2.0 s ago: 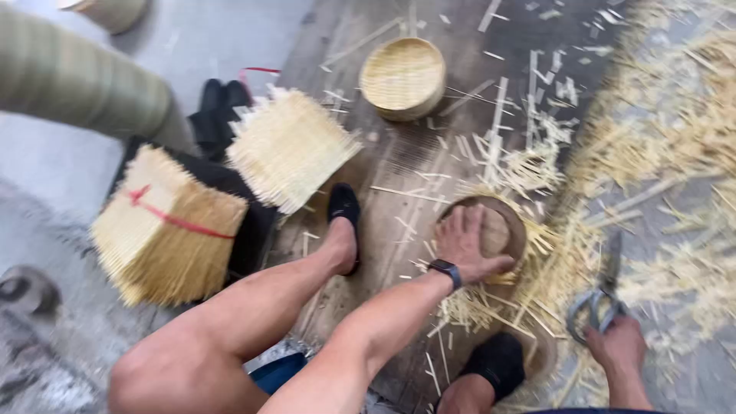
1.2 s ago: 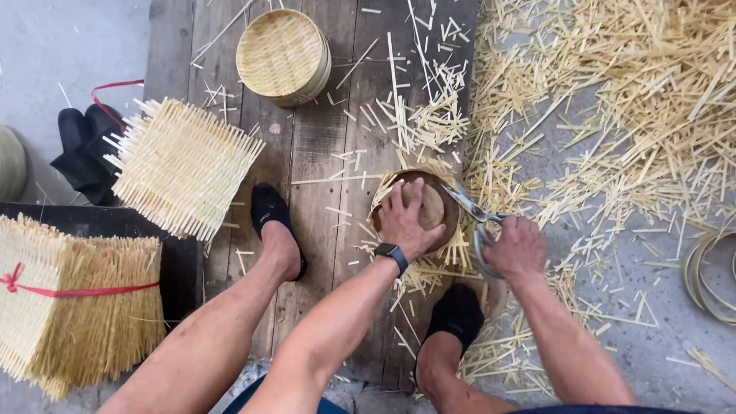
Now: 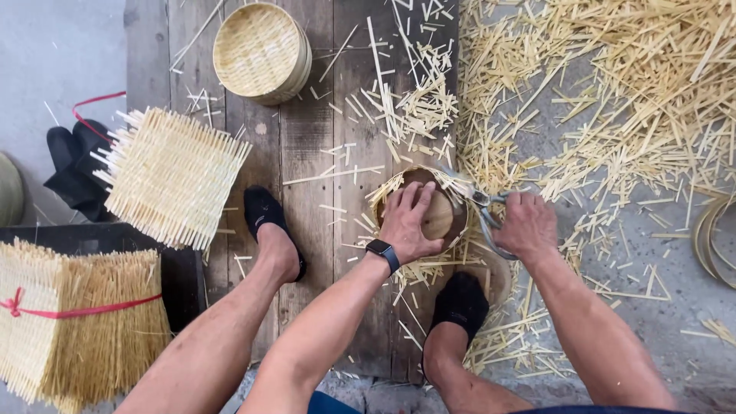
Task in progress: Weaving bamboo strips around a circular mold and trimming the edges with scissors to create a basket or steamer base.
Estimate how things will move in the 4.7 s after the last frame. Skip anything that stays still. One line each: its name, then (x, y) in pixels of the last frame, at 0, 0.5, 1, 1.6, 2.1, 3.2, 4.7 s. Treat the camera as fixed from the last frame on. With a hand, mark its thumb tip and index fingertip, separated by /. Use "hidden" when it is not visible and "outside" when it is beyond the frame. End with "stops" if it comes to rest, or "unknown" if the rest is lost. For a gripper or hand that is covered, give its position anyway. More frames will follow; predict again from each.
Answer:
large metal scissors: (481, 201) (492, 206) (488, 199) (471, 193) (484, 200) (498, 211) (532, 176)
round woven bamboo tray: (388, 193) (408, 173) (412, 166) (412, 167) (421, 167) (421, 169) (426, 249)
left hand: (439, 243)/(432, 182) (418, 252)/(442, 196) (424, 242)/(434, 191) (425, 235)/(426, 180) (431, 237)/(436, 182) (417, 243)/(450, 209) (380, 199)/(372, 196)
right hand: (496, 216)/(516, 205) (514, 209)/(525, 205) (504, 211)/(521, 212) (484, 213)/(508, 192) (495, 213)/(518, 202) (501, 220)/(522, 226) (454, 221)/(455, 222)

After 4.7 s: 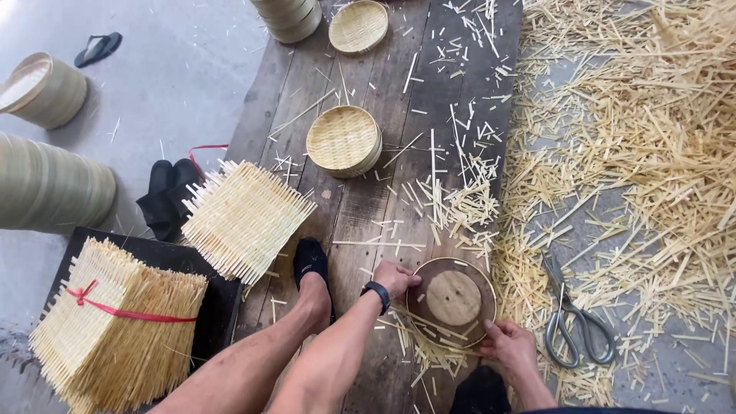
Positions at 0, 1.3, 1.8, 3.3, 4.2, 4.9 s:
round wooden mold: (452, 300) (486, 291) (583, 332) (583, 344) (464, 272) hidden
round woven bamboo tray: (453, 343) (475, 263) (432, 286) (353, 137) stops
woven bamboo mat: (248, 221) (248, 221) (248, 221) (248, 221) (232, 119) (455, 272)
left hand: (419, 281)/(411, 277) (454, 269)/(456, 261) (407, 253)/(404, 259) (352, 186)/(348, 162) (216, 159)/(217, 145) (411, 258)/(402, 249)
right hand: (486, 321)/(486, 323) (466, 306)/(511, 286) (568, 345)/(626, 327) (567, 351)/(626, 332) (481, 299)/(477, 304) (487, 283)/(498, 278)

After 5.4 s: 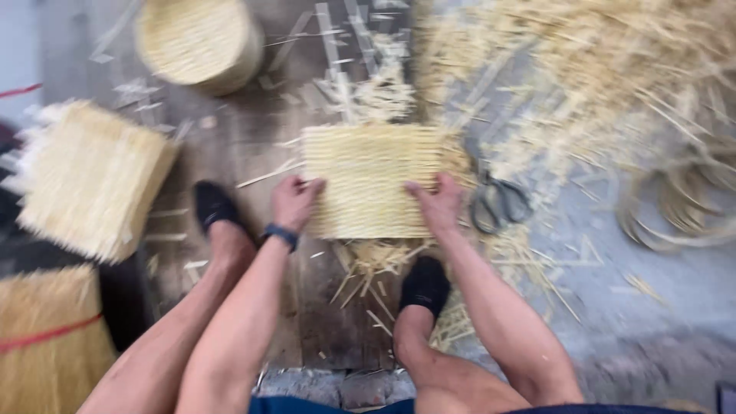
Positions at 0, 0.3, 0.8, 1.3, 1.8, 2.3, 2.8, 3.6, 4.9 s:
woven bamboo mat: (370, 182) (371, 197) stops
thin bamboo hoop: hidden hidden hidden (632, 219) (632, 224) (674, 179) (657, 178) (432, 284) (386, 201)
small bunch of bamboo hoops: (681, 201) (681, 201) (721, 174) (640, 269) (620, 284) stops
left hand: (321, 181)/(312, 188) (321, 196)/(310, 192) (218, 211)/(187, 201) (242, 197)/(222, 182) (276, 188)/(257, 168) (381, 174)/(374, 149) (469, 203)/(471, 177) (391, 158)/(407, 216) (318, 169)/(328, 178)
right hand: (404, 187)/(426, 186) (428, 190)/(449, 181) (609, 223)/(692, 178) (576, 316)/(597, 291) (573, 245)/(585, 234) (624, 220)/(618, 221) (634, 211)/(627, 206) (417, 210)/(407, 202) (442, 204)/(445, 194)

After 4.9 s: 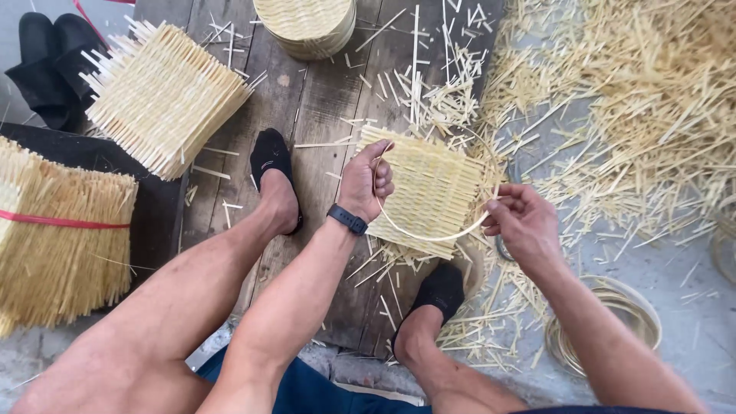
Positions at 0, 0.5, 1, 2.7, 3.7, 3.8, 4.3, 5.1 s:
woven bamboo mat: (420, 193) (420, 193) (420, 193) (422, 196) (422, 209) (417, 209) (405, 211) (405, 208)
thin bamboo hoop: (437, 186) (416, 191) (416, 192) (418, 197) (414, 212) (415, 209) (405, 210) (407, 204)
left hand: (382, 138)/(388, 149) (373, 173)/(370, 169) (375, 182)/(369, 173) (421, 146)/(427, 143) (415, 157)/(416, 158) (415, 165)/(415, 166) (415, 158)/(405, 164) (374, 156)/(370, 145)
right hand: (491, 203)/(494, 195) (461, 199)/(467, 197) (458, 199)/(462, 198) (406, 227)/(407, 216) unknown

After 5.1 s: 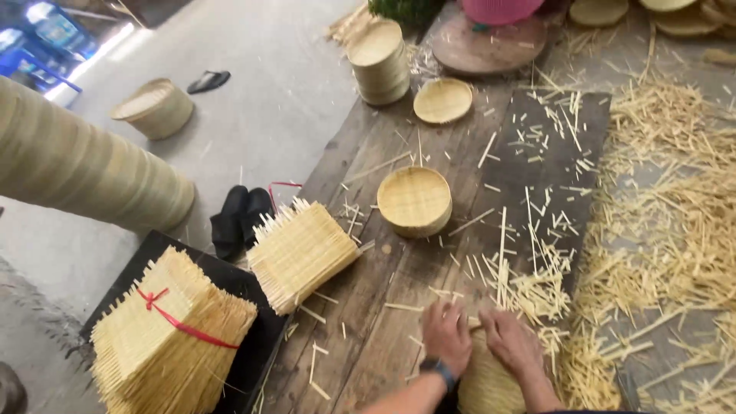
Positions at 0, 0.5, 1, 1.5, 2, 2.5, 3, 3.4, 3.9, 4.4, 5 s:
large metal scissors: (627, 389) (627, 389) (627, 389) outside outside (577, 398) (564, 392) (577, 399) (569, 390) stops
round wooden mold: hidden hidden hidden (495, 337) (502, 362) (503, 357) (503, 374) (502, 363) (505, 362) (508, 365) (507, 359)
woven bamboo mat: (492, 374) (491, 377) (511, 360) (511, 371) (520, 326) (485, 320) (514, 339) (513, 331) (473, 336) (496, 323) (508, 320)
thin bamboo hoop: (495, 370) (491, 377) (512, 356) (495, 337) (502, 362) (503, 357) (503, 374) (502, 363) (504, 365) (508, 367) (506, 361)
left hand: (471, 314)/(468, 305) (465, 334)/(461, 342) (509, 345)/(511, 315) (492, 357)/(481, 323) (504, 391)/(532, 355) (502, 392)/(519, 339) (482, 395)/(530, 363) (508, 394)/(510, 333) (518, 396)/(513, 331) (506, 402)/(532, 347) (526, 395)/(521, 335)
right hand: (486, 308)/(489, 316) (474, 330)/(492, 341) outside outside outside outside (564, 408)/(590, 412) outside outside/(596, 413) outside outside/(597, 408)

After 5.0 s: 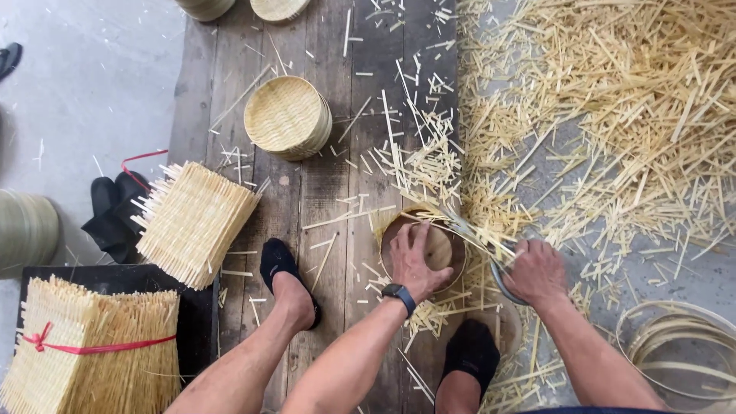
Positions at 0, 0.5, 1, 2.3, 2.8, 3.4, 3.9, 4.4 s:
large metal scissors: (488, 251) (486, 247) (493, 251) (493, 253) (549, 244) stops
round wooden mold: (424, 250) (429, 254) (426, 251) (424, 262) (420, 272) (419, 266) (424, 264) (425, 255)
woven bamboo mat: (414, 214) (426, 215) (426, 214) (426, 223) (418, 308) (420, 305) (425, 308) (425, 296)
thin bamboo hoop: (424, 252) (429, 255) (426, 252) (424, 262) (422, 270) (420, 265) (425, 267) (425, 255)
left hand: (450, 272)/(429, 221) (432, 288)/(445, 237) (445, 281)/(431, 222) (411, 296)/(449, 256) (444, 232)/(441, 228) (395, 225)/(392, 228) (390, 245)/(386, 248) (401, 273)/(402, 275)
right hand: (506, 264)/(520, 247) (497, 267)/(520, 253) (512, 268)/(522, 258) (505, 275)/(521, 265) (464, 270)/(469, 264) (459, 277)/(465, 275) (464, 275)/(465, 278) (453, 280)/(453, 283)

